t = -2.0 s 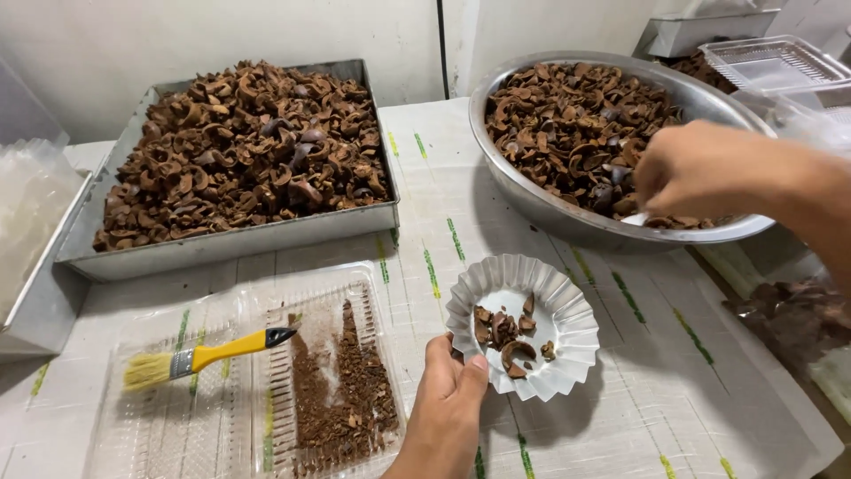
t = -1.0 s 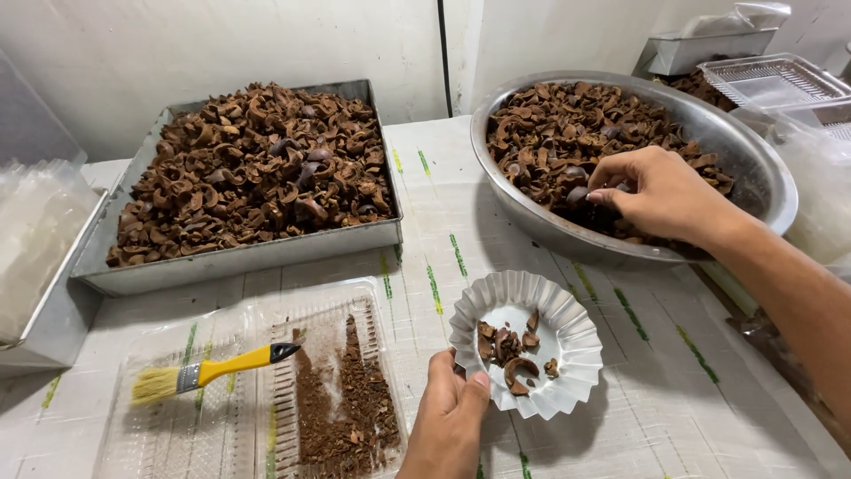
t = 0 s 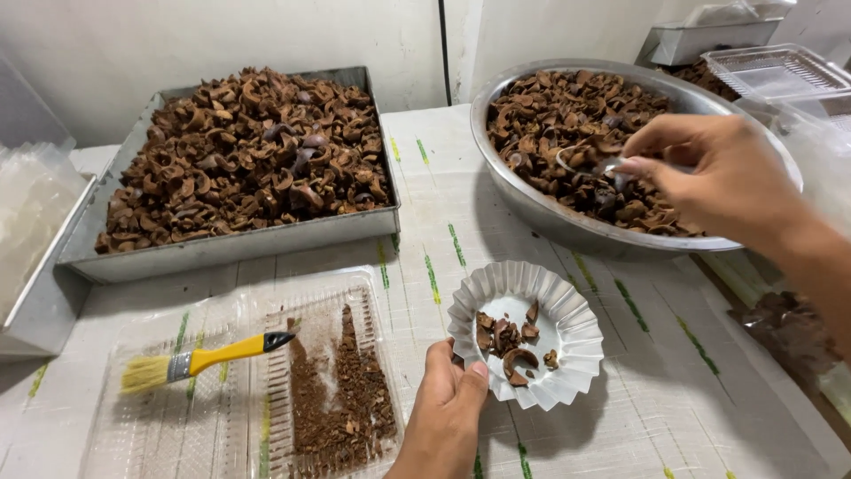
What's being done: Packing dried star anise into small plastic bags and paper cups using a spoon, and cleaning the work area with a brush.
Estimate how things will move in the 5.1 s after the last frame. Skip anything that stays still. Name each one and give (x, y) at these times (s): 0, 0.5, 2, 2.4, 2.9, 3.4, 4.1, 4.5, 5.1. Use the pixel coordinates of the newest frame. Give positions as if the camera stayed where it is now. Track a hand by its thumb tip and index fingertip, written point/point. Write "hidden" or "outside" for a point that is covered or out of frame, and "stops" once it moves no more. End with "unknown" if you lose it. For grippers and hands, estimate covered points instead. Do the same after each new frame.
white plastic spoon: (605, 166) (564, 283) (594, 192) (584, 181) (581, 166) (593, 159) (584, 255) (658, 236) (600, 200)
left hand: (478, 357)/(455, 339) (480, 354)/(455, 335) (479, 356)/(452, 337) (480, 355)/(453, 337) (480, 356)/(452, 335) (477, 355)/(456, 336) (475, 355)/(483, 348) (473, 358)/(482, 351) (479, 356)/(457, 338)
right hand: (634, 170)/(622, 171) (588, 286)/(592, 297) (590, 191)/(602, 203) (587, 178)/(589, 184) (598, 170)/(591, 175) (623, 173)/(608, 171) (615, 260)/(593, 266) (667, 222)/(659, 242) (600, 200)/(595, 208)

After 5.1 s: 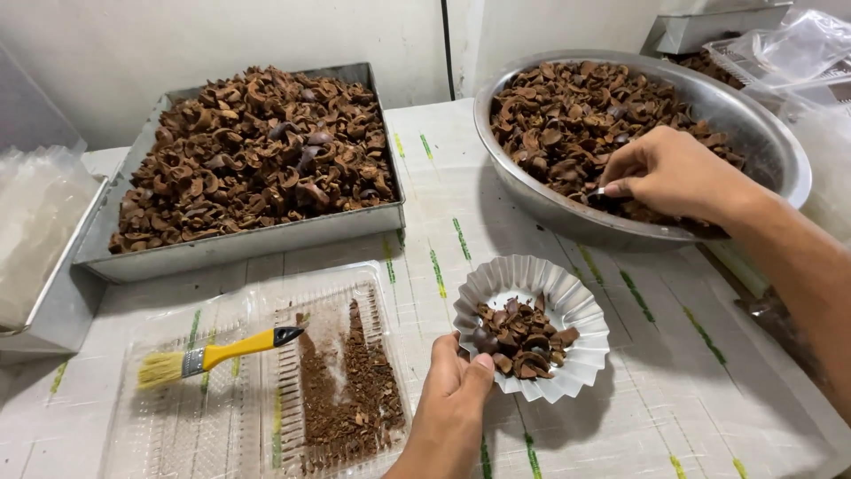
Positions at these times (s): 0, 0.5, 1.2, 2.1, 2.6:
white plastic spoon: (602, 192) (582, 180) (592, 159) (593, 185) (593, 198)
left hand: (484, 348)/(462, 331) (484, 348)/(460, 330) (484, 346)/(457, 329) (484, 347)/(463, 331) (481, 345)/(489, 343)
right hand: (602, 192)/(598, 200) (598, 178)/(585, 177) (615, 168)/(610, 163) (634, 218)/(625, 232) (602, 196)/(596, 204)

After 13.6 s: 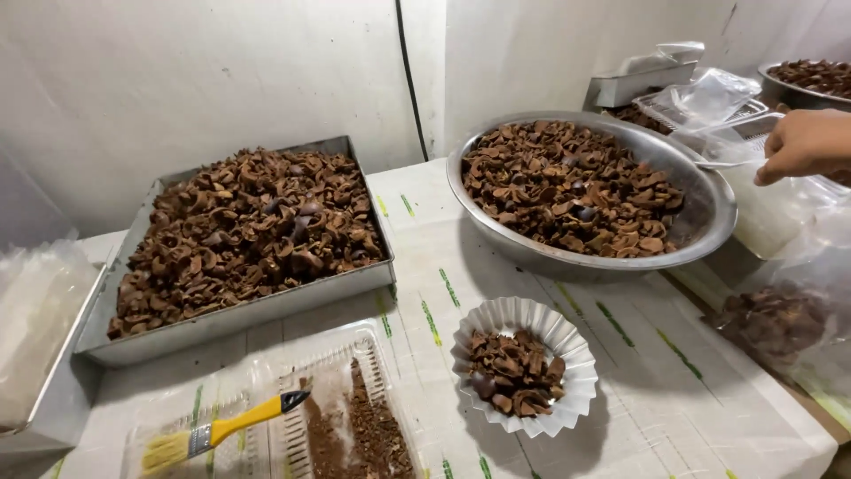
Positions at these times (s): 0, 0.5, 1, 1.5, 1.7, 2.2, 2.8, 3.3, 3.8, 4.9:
white plastic spoon: (738, 164) (737, 129) (775, 58) (566, 255) (675, 291) (652, 329) (597, 363) (674, 235) (703, 295) (676, 283)
small clear zip bag: hidden (751, 161) (656, 125) (489, 287) (508, 302) (514, 323) (547, 371) (552, 310) (545, 309) (542, 316)
right hand: (754, 181)/(789, 174) (759, 139)/(778, 140) (732, 142)/(739, 152) (532, 300)/(542, 312) (591, 288)/(588, 257) (566, 327)/(552, 313) (566, 385)/(579, 406) (635, 293)/(594, 287) (610, 311)/(572, 287) (602, 340)/(546, 307)

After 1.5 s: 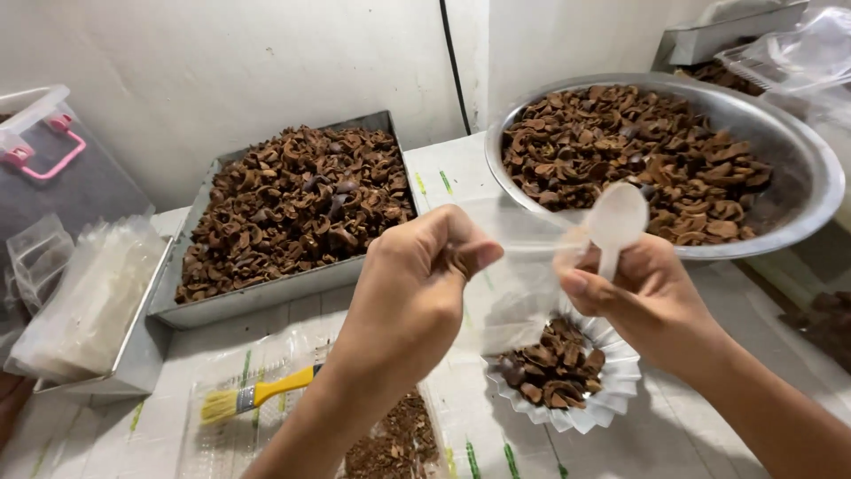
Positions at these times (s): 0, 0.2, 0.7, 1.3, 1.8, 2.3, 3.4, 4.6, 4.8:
white plastic spoon: (614, 234) (746, 279) (712, 321) (642, 354) (750, 213) (782, 285) (749, 270) (683, 301) (676, 287)
small clear zip bag: (525, 266) (542, 283) (549, 306) (583, 358) (593, 295) (583, 292) (582, 300) (500, 321) (475, 334)
left hand: (470, 267)/(480, 279) (514, 274)/(496, 296) (499, 312)/(515, 319) (567, 380)/(581, 328) (483, 326)/(527, 313) (496, 334)/(515, 314) (474, 304)/(514, 258) (536, 389)/(513, 288) (502, 401)/(469, 330)
right hand: (572, 281)/(583, 294) (642, 272)/(641, 237) (608, 313)/(594, 297) (604, 375)/(618, 397) (695, 279)/(646, 270) (662, 298)/(619, 270) (651, 329)/(590, 289) (580, 338)/(550, 335) (584, 305)/(553, 278)

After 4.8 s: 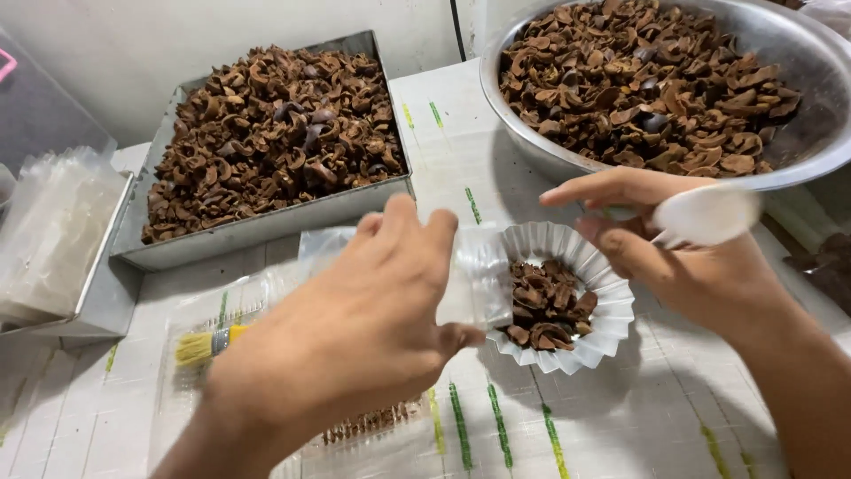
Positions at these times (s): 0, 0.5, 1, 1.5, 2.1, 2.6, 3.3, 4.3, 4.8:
white plastic spoon: (691, 221) (627, 256) (588, 284) (592, 291) (613, 268) (583, 256) (631, 226) (574, 263) (562, 290)
small clear zip bag: (459, 273) (467, 282) (462, 277) (455, 272) (465, 280) (487, 280) (425, 230) (464, 276) (462, 274)
left hand: (486, 344)/(453, 269) (479, 338)/(462, 265) (462, 336)/(464, 270) (469, 333)/(449, 256) (488, 348)/(457, 285) (522, 354)/(477, 301) (465, 309)/(422, 250) (474, 334)/(453, 276) (474, 331)/(452, 263)
right hand: (583, 242)/(550, 211) (663, 260)/(655, 268) (621, 298)/(610, 288) (608, 310)/(586, 291) (618, 271)/(607, 266) (588, 256)/(589, 258) (638, 235)/(630, 223) (638, 288)/(591, 253) (583, 315)/(561, 283)

